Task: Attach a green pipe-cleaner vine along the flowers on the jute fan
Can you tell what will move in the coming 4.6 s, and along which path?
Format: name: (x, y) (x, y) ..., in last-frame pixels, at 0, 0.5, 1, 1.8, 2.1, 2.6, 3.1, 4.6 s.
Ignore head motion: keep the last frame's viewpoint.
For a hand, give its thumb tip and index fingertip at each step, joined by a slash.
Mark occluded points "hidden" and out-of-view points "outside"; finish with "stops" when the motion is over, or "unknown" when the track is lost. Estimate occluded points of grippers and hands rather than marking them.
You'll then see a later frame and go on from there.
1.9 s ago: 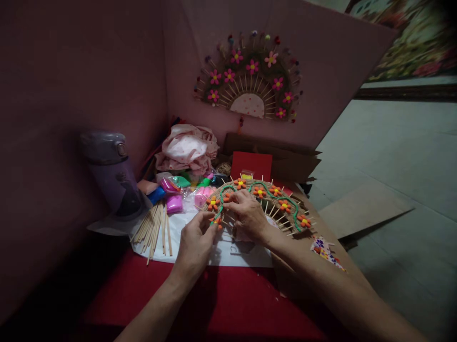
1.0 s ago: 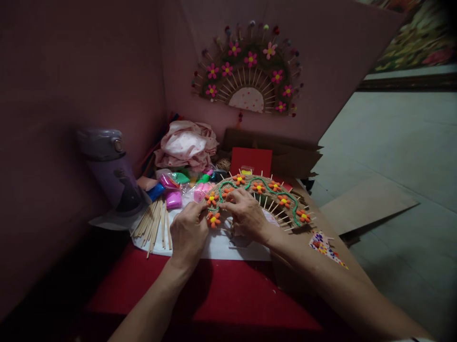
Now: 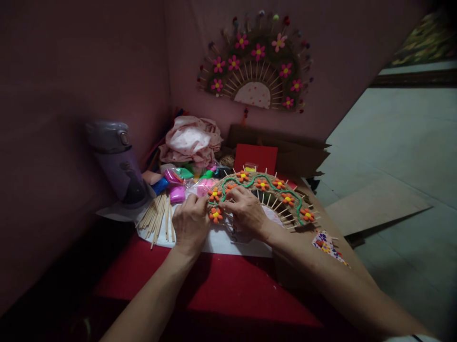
left hand: (207, 203)/(209, 201) (208, 206)/(207, 203) (201, 205)/(207, 201) (201, 211)/(208, 209) (203, 211)/(209, 208) (206, 211)/(209, 207) (203, 209)/(207, 203) (202, 211)/(206, 204)
right hand: (225, 206)/(220, 207) (218, 210)/(214, 207) (212, 212)/(211, 206) (213, 212)/(210, 206) (211, 213)/(210, 208) (211, 212)/(209, 207) (211, 211)/(207, 207) (207, 211)/(206, 208)

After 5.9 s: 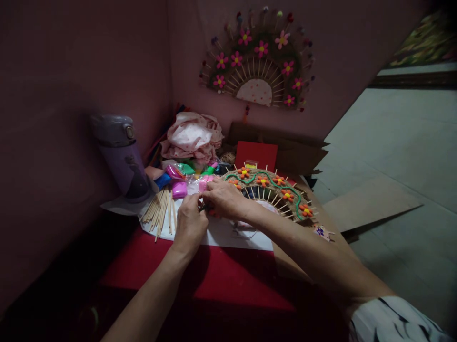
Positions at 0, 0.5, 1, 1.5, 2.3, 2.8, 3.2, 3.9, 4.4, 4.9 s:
long wavy green vine: (260, 172) (260, 172) (260, 172) (260, 172) (261, 174) (264, 173) stops
left hand: (202, 209)/(207, 198) (207, 209)/(207, 197) (205, 213)/(208, 201) (205, 216)/(204, 215) (201, 212)/(205, 212) (196, 216)/(205, 209) (197, 214)/(205, 209) (218, 221)/(218, 232) (212, 213)/(205, 224) (210, 214)/(212, 220)
right hand: (207, 209)/(205, 203) (213, 207)/(211, 202) (212, 211)/(208, 210) (221, 204)/(214, 203) (217, 223)/(213, 224) (216, 238)/(210, 236) (219, 236)/(213, 235) (219, 231)/(215, 224) (214, 239)/(221, 242) (215, 242)/(214, 237)

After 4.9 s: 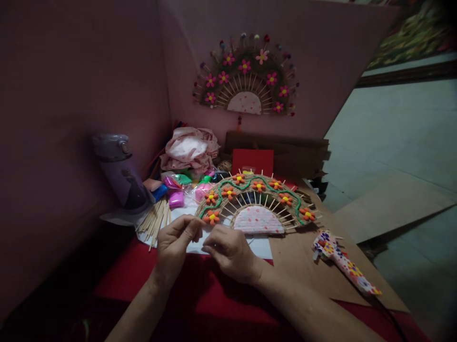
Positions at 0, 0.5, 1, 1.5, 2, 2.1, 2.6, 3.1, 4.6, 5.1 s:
long wavy green vine: (256, 177) (256, 177) (256, 177) (256, 177) (254, 180) (255, 180) (260, 179) (259, 180) (267, 179) (266, 179)
left hand: (198, 219)/(201, 226) (208, 247)/(214, 249) (206, 266)/(214, 267) (208, 264)/(209, 274) (220, 276)/(219, 291) (220, 275)/(218, 288) (264, 341)/outside (244, 312)/(239, 323) (201, 207)/(199, 209) (187, 197)/(192, 199)
right hand: (206, 250)/(205, 245) (214, 251)/(210, 252) (205, 258)/(205, 257) (214, 252)/(203, 243) (236, 236)/(235, 233) (235, 238)/(236, 235) (233, 231)/(234, 229) (233, 230)/(234, 229) (234, 221)/(236, 223) (233, 222)/(235, 224)

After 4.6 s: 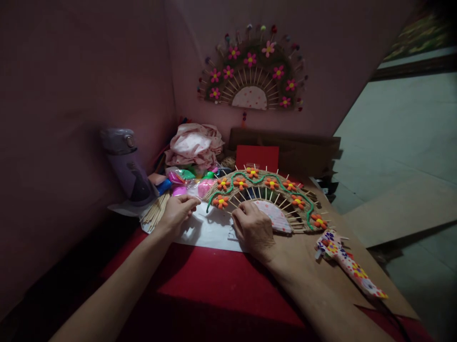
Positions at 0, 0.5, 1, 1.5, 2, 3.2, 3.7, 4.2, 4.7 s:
left hand: (202, 200)/(200, 203) (188, 191)/(193, 193) (197, 200)/(199, 202) (213, 213)/(215, 215) (212, 210)/(210, 210) (208, 207)/(206, 208) stops
right hand: (234, 216)/(236, 218) (233, 217)/(235, 219) (205, 225)/(204, 212) (217, 219)/(215, 222) (221, 217)/(218, 223) (219, 221)/(214, 224) stops

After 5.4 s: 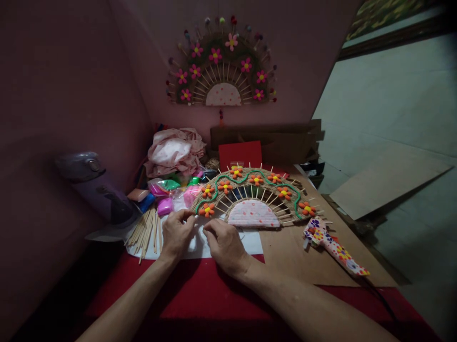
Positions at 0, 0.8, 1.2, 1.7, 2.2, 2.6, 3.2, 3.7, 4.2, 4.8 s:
small green vine offcut: hidden hidden (203, 226) (205, 222) (204, 224) (201, 232) (204, 228) (201, 228) (163, 201) hidden
left hand: (191, 217)/(195, 215) (191, 213)/(195, 215) (203, 223)/(203, 224) (205, 217)/(203, 225) (201, 222)/(201, 229) (200, 227)/(200, 236) (199, 243)/(196, 247) (199, 228)/(200, 233) (164, 202)/(165, 204) (184, 211)/(183, 202)
right hand: (207, 230)/(203, 234) (207, 225)/(205, 228) (206, 230)/(204, 227) (206, 225)/(205, 227) (206, 227)/(205, 230) (205, 234)/(200, 237) (206, 230)/(202, 228) (205, 237)/(199, 227) (204, 238)/(200, 242) (202, 239)/(201, 243)

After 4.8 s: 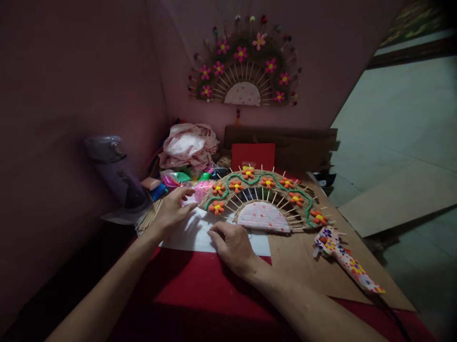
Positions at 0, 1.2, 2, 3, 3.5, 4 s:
left hand: (195, 203)/(195, 194) (204, 210)/(206, 207) (207, 208)/(204, 208) (211, 207)/(199, 203) stops

